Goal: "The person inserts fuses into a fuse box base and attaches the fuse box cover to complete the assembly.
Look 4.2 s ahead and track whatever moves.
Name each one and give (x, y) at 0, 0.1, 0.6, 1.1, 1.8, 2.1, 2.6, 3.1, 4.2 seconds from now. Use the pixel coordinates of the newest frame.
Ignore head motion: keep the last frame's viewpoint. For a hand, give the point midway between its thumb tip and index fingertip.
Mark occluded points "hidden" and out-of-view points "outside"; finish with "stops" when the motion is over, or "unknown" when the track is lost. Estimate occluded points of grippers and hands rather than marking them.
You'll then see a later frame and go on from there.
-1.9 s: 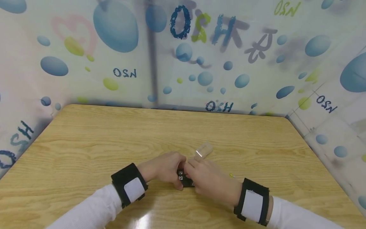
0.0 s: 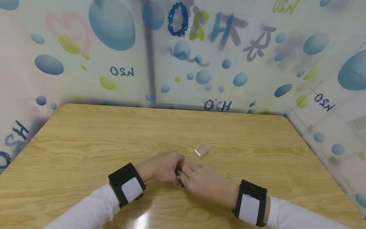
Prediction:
right hand: (182, 178) (182, 178) (180, 178) (180, 178) (181, 179) (184, 179) (182, 175) (194, 161) (219, 154)

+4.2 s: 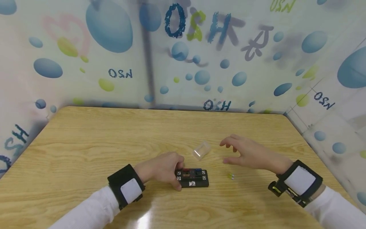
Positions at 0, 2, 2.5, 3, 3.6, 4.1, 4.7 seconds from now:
yellow blade fuse: (231, 176) hidden (232, 176) (233, 176) (234, 172) (234, 170) (225, 156)
right hand: (219, 154) (222, 172) (225, 174) (227, 175) (226, 174) (226, 168) (222, 157)

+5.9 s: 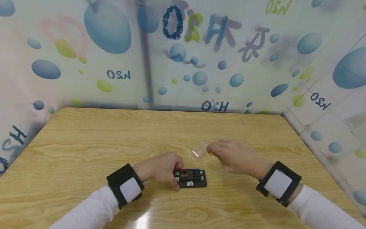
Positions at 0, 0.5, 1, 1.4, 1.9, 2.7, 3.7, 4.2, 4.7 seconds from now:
yellow blade fuse: (210, 153) (197, 166) hidden hidden hidden hidden hidden hidden hidden
right hand: (208, 154) (194, 168) (192, 174) (193, 178) (193, 179) (195, 177) (195, 179) (197, 180) (194, 179)

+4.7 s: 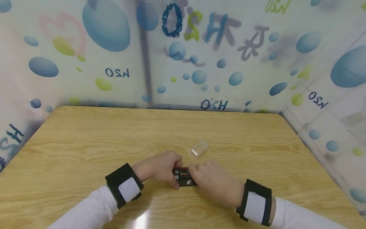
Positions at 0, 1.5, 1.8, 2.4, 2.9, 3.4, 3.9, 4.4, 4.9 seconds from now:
clear plastic fuse box cover: (200, 149) (200, 149) (200, 149) (200, 149) (200, 149) (200, 149) (195, 154) (196, 156) (198, 156)
right hand: (194, 178) (195, 167) (197, 157) (195, 144) (189, 141) (185, 151) (186, 151) (188, 152) (192, 157)

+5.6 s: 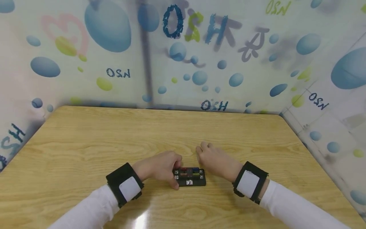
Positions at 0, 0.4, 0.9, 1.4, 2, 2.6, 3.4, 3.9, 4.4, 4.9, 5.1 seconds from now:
clear plastic fuse box cover: (200, 157) (200, 157) (203, 157) (206, 146) (200, 136) (195, 145) (185, 168) (184, 170) stops
right hand: (197, 155) (196, 156) (203, 157) (203, 145) (199, 136) (192, 145) (183, 170) (182, 172) (183, 173) unknown

